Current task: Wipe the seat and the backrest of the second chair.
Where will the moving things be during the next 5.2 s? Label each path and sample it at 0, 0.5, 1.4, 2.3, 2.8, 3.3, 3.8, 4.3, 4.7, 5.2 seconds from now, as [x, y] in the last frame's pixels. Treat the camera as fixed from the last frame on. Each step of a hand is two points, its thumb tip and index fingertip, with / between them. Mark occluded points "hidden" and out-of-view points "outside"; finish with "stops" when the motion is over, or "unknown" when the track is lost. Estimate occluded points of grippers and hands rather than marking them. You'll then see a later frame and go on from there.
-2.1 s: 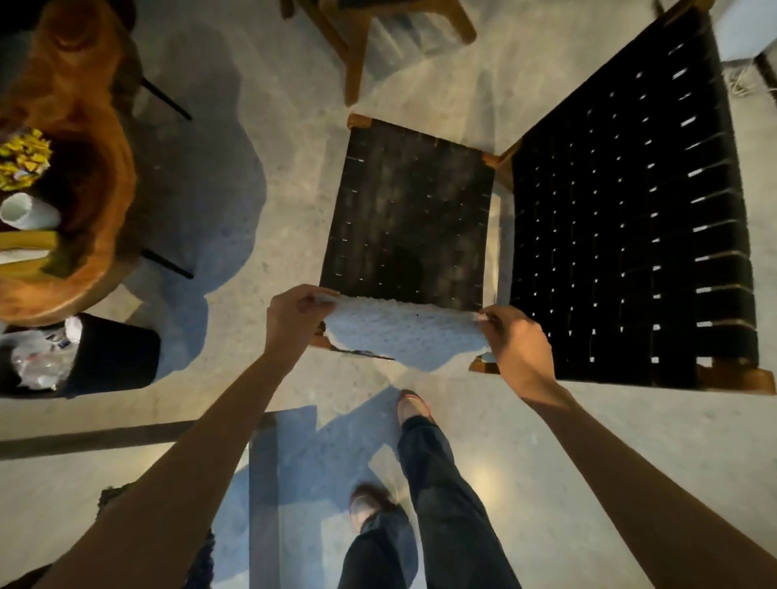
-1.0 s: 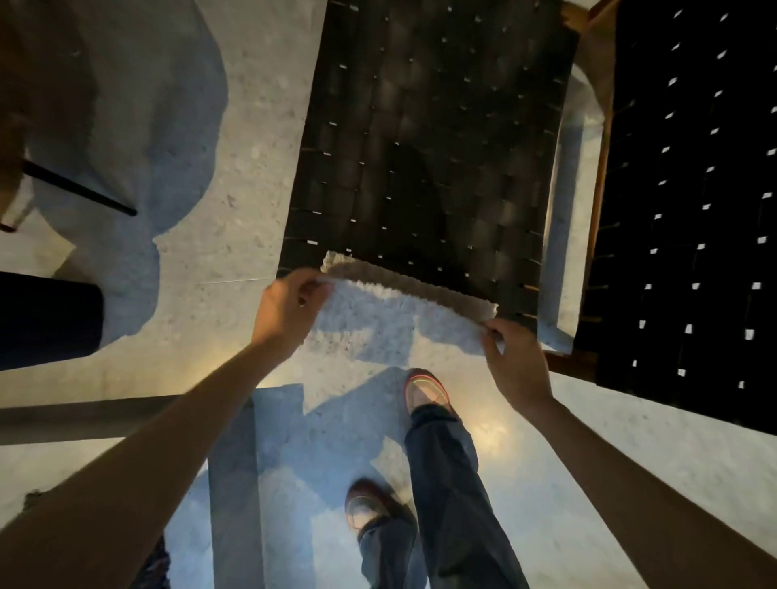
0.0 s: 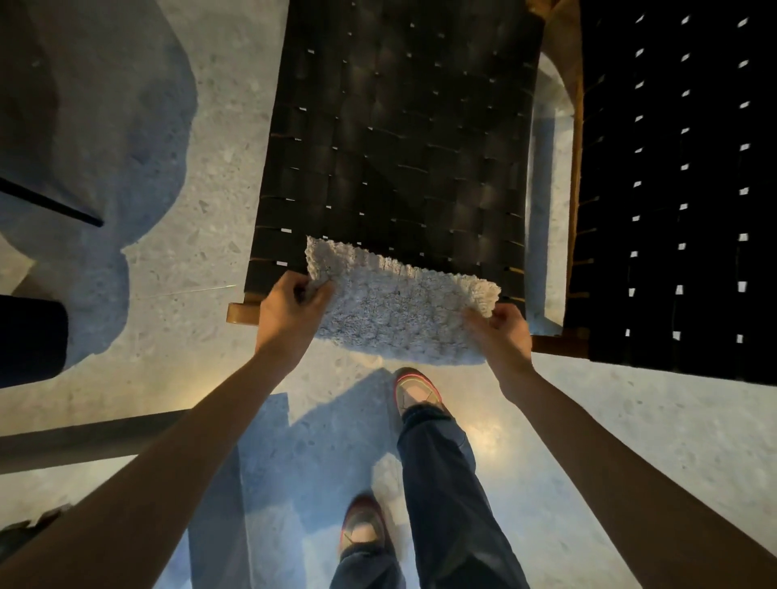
gray fluffy cleaning cloth: [398, 307] [516, 486] hidden outside [640, 344] [581, 337] [522, 340] [515, 365] [512, 368] [518, 374]
left hand: [330, 282]/[316, 295] [501, 496]/[506, 500] outside [727, 338]/outside [521, 349]/[546, 321] [491, 357]/[507, 312] [477, 352]/[495, 314] [479, 354]/[502, 316] [483, 387]/[478, 362] [499, 377]/[503, 370]
right hand: [465, 307]/[484, 308] [545, 478]/[512, 459] unknown

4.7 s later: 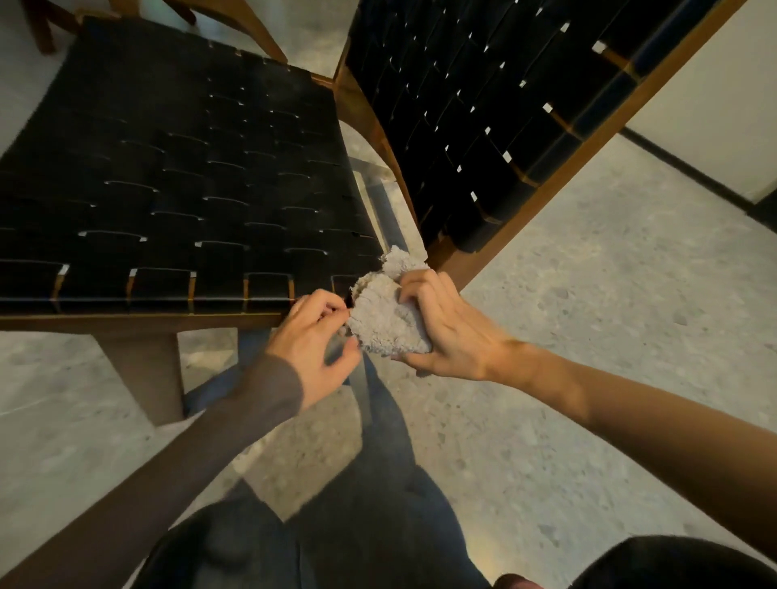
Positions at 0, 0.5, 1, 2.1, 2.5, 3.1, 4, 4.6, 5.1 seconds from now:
gray fluffy cleaning cloth: [388, 308] [406, 328] [437, 361] [449, 398] [466, 381] [432, 322] [474, 349] [455, 331] [436, 304]
left hand: [358, 337]/[348, 321] [391, 351]/[386, 330] [423, 369]/[396, 335] [432, 382]/[421, 374] [438, 360]/[434, 359] [408, 330]/[386, 336] [472, 349]/[467, 344] [449, 335]/[447, 324] [390, 318]/[383, 324]
right hand: [388, 352]/[397, 296] [427, 355]/[435, 332] [446, 363]/[478, 339] [460, 385]/[456, 387] [497, 346]/[487, 338] [448, 302]/[461, 268] [479, 346]/[484, 321] [459, 331]/[474, 299] [412, 324]/[421, 299]

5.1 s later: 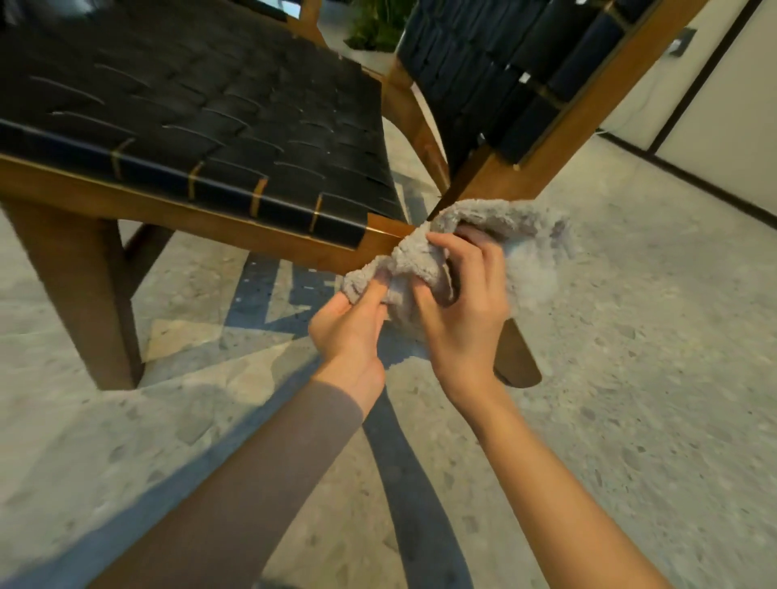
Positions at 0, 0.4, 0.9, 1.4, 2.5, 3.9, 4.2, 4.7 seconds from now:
gray fluffy cleaning cloth: [455, 253] [410, 202] [273, 194] [36, 136] outside [52, 294] [20, 244] [58, 229]
left hand: [391, 267]/[380, 273] [330, 254]/[315, 252] [227, 228]/[212, 228] outside outside outside outside [26, 206]/[33, 188]
right hand: [419, 278]/[436, 239] [367, 253]/[363, 200] [239, 200]/[228, 166] outside outside [115, 279]/[127, 268] [95, 241]/[125, 238] [52, 206]/[72, 208]

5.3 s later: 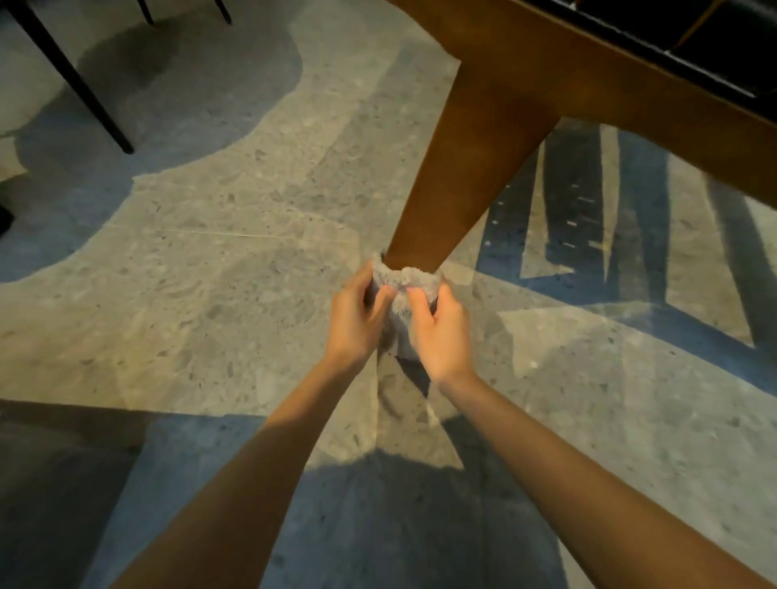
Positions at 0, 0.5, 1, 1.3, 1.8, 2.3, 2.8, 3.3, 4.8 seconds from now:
gray fluffy cleaning cloth: [404, 298] [406, 299] [507, 139] [516, 168] outside outside outside hidden hidden
left hand: [391, 285]/[391, 294] [395, 280]/[396, 290] [493, 112]/[452, 78] [487, 143]/[481, 128] [762, 141]/[754, 138] outside outside unknown
right hand: [412, 285]/[412, 282] [418, 285]/[411, 291] [549, 130]/[537, 109] [554, 161]/[549, 140] outside outside outside unknown

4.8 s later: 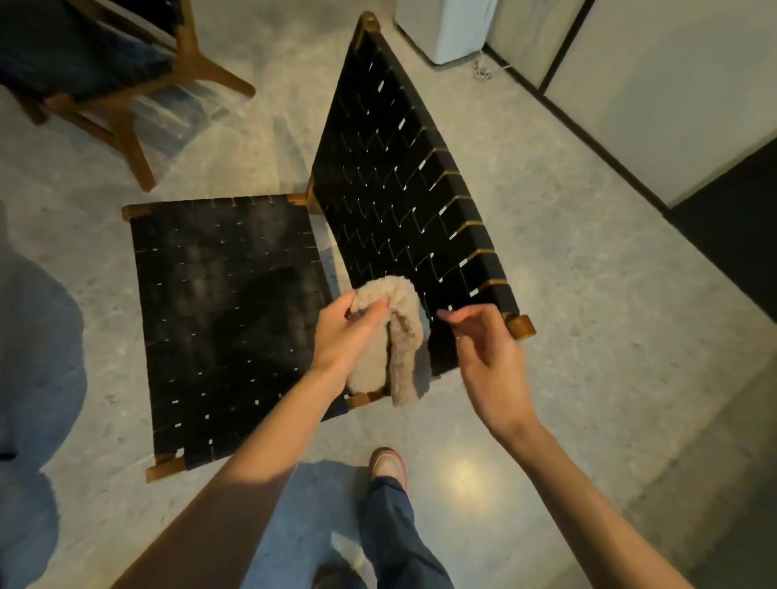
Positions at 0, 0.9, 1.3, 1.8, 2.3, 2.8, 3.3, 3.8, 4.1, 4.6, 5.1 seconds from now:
gray fluffy cleaning cloth: [391, 334] [437, 304] [465, 291] [433, 287] [454, 229] [413, 221] [437, 189] [407, 234] [437, 237] [439, 247] [388, 292]
left hand: [385, 299]/[385, 290] [431, 293]/[417, 280] [465, 274]/[452, 275] [423, 274]/[409, 272] [451, 221]/[434, 214] [428, 211]/[418, 209] [457, 176]/[444, 168] [411, 217]/[401, 211] [464, 233]/[448, 219] [454, 245]/[449, 223] [399, 284]/[397, 266]
right hand: [461, 337]/[451, 320] [506, 287]/[503, 265] [513, 280]/[500, 263] [499, 277]/[499, 255] [493, 207]/[494, 187] [486, 210]/[475, 199] [486, 212]/[476, 199] [486, 209]/[474, 199] [487, 223]/[478, 210] [472, 256]/[483, 223] [468, 263]/[486, 239]

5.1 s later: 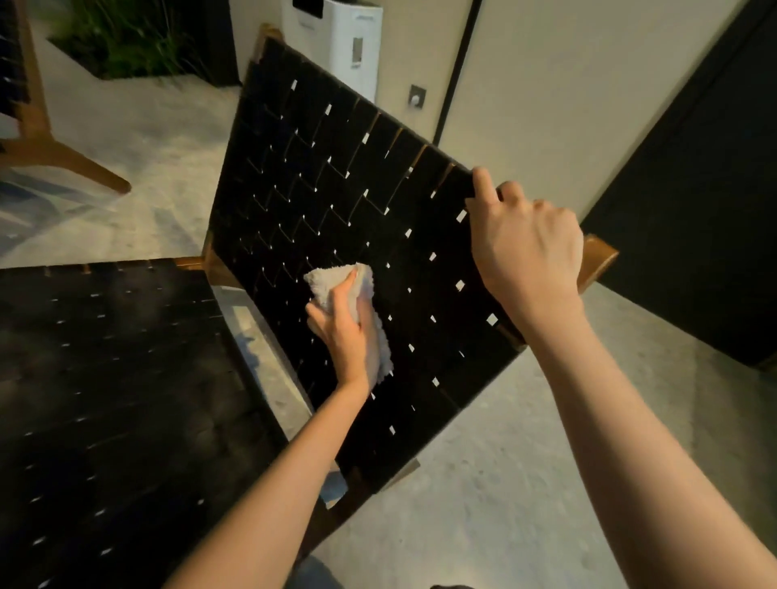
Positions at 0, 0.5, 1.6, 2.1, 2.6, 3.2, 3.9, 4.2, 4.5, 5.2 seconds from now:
gray fluffy cleaning cloth: [350, 310] [294, 346] [314, 411] [427, 282] [427, 351] [322, 466] [345, 352] [315, 316] [219, 254] hidden
left hand: [365, 293]/[357, 268] [295, 337]/[285, 328] [317, 401]/[311, 379] [446, 264]/[438, 240] [455, 352]/[429, 317] [324, 455]/[315, 434] [339, 322]/[301, 290] [316, 291]/[306, 287] [209, 193]/[219, 206] unknown
right hand: [480, 194]/[492, 163] [471, 192]/[489, 163] [457, 302]/[466, 260] [544, 296]/[574, 239] [525, 314]/[594, 260] [480, 359]/[553, 316] [369, 357]/[364, 325] [330, 312]/[327, 295] [247, 219]/[244, 208] unknown

